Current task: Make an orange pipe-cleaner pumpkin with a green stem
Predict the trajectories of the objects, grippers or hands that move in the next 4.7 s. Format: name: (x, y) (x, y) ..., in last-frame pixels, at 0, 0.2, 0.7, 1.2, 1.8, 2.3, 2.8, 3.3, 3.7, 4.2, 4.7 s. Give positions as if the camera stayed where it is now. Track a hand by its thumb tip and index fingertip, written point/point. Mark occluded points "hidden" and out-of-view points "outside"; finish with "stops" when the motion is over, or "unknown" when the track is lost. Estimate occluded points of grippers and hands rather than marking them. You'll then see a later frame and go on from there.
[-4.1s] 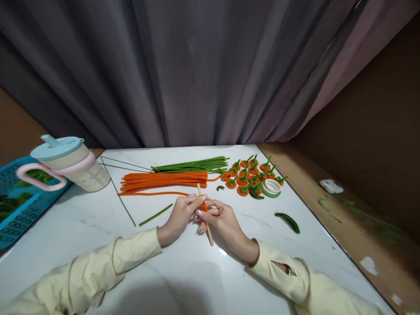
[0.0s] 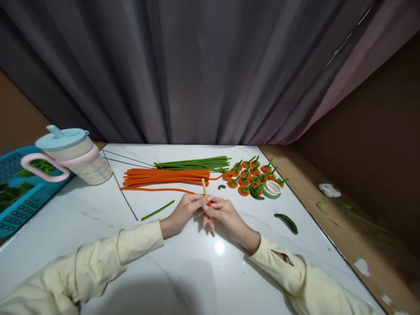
left hand: (214, 196)/(220, 206) (211, 194)/(219, 204) (211, 192)/(214, 207) (211, 192)/(213, 206) (210, 191)/(209, 207) (210, 191)/(210, 205) (210, 191)/(214, 204) stops

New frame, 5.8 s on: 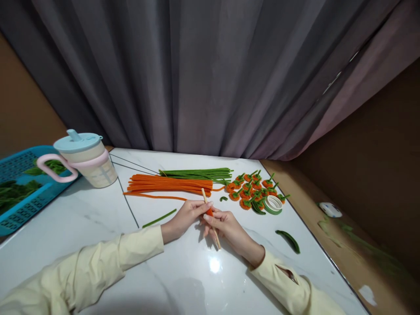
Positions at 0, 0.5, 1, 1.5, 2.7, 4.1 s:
wooden stick with orange pipe-cleaner coil: (210, 214) (210, 214) (210, 214) (210, 214) (193, 216) (193, 196)
orange pipe-cleaner pumpkin with green stem: (257, 185) (257, 185) (257, 185) (257, 185) (259, 176) (214, 201)
left hand: (214, 202)/(217, 216) (213, 203)/(214, 217) (214, 203)/(217, 215) (213, 204)/(215, 217) (211, 193)/(201, 205) (219, 198)/(209, 200)
right hand: (205, 214)/(203, 234) (205, 214)/(203, 233) (205, 214)/(202, 234) (205, 214)/(202, 234) (266, 171)/(266, 176) (224, 198)/(221, 207)

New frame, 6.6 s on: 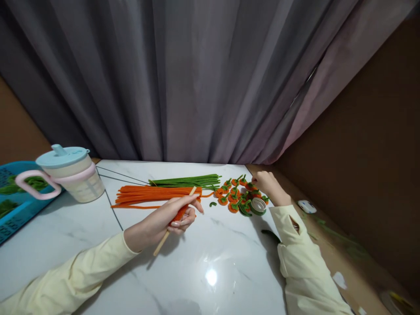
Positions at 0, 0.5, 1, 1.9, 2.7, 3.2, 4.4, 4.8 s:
wooden stick with orange pipe-cleaner coil: (180, 214) (180, 214) (183, 210) (186, 211) (186, 234) (185, 233) (182, 223) (183, 225)
orange pipe-cleaner pumpkin with green stem: hidden hidden (241, 187) (203, 216) (252, 188) hidden hidden hidden
orange pipe-cleaner pumpkin with green stem: hidden hidden hidden hidden hidden hidden (200, 198) (199, 214)
left hand: (200, 194)/(200, 212) (200, 199)/(196, 216) (203, 201)/(206, 213) (207, 218)/(201, 229) (205, 215)/(204, 231) (204, 219)/(203, 234) (196, 202)/(201, 211) (200, 213)/(201, 220)
right hand: (257, 183)/(254, 187) (253, 188)/(254, 188) (253, 182)/(247, 185) (203, 204)/(197, 210) (256, 186)/(252, 187) (254, 188)/(251, 187) (205, 200)/(202, 202) (211, 211)/(200, 205)

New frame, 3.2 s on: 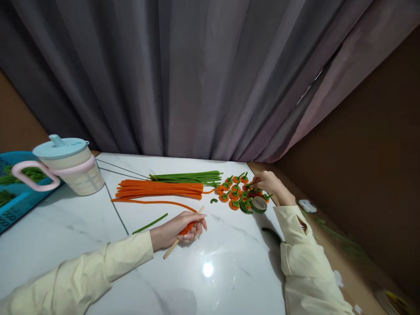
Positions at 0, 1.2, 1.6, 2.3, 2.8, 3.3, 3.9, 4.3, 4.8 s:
wooden stick with orange pipe-cleaner coil: (186, 229) (184, 219) (184, 221) (182, 228) (183, 230) (184, 211) (183, 229) (183, 220) (184, 213)
orange pipe-cleaner pumpkin with green stem: hidden (201, 195) (200, 211) (204, 217) (202, 221) (205, 213) (209, 221) (210, 219) (208, 212)
left hand: (206, 216)/(205, 230) (198, 199)/(203, 208) (203, 209)/(203, 216) (202, 215)/(198, 224) (203, 208)/(202, 224) (208, 216)/(203, 203) (202, 225)/(205, 227) (207, 220)/(207, 216) (204, 211)/(204, 209)
right hand: (256, 186)/(253, 185) (208, 197)/(204, 198) (214, 208)/(203, 202) (206, 221)/(202, 217) (217, 224)/(201, 210) (213, 225)/(211, 200) (223, 229)/(214, 207) (215, 229)/(215, 203) (205, 222)/(210, 196)

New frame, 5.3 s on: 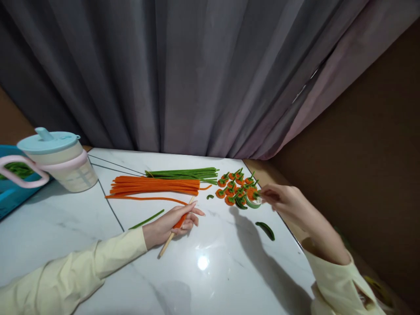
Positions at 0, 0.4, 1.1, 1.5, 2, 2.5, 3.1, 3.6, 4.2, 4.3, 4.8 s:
wooden stick with orange pipe-cleaner coil: (179, 223) (182, 226) (182, 223) (180, 217) (187, 221) (188, 222) (190, 226) (192, 228) (192, 221) (193, 222) (196, 227)
orange pipe-cleaner pumpkin with green stem: (252, 193) (265, 211) (265, 204) stops
left hand: (199, 202)/(202, 215) (200, 208)/(203, 223) (197, 211)/(196, 220) (192, 199)/(191, 209) (192, 200)/(200, 206) (192, 201)/(201, 210) (198, 209)/(208, 218) (202, 215)/(210, 219) (196, 206)/(207, 214) (197, 207)/(207, 214) (201, 218)/(213, 214)
right hand: (264, 198)/(259, 199) (277, 210)/(272, 211) (282, 188)/(280, 188) (184, 239)/(183, 256) (185, 231)/(175, 248) (187, 231)/(176, 246) (188, 231)/(180, 252) (189, 229)/(188, 249) (196, 224)/(186, 233) (198, 221)/(186, 233) (201, 218)/(201, 243)

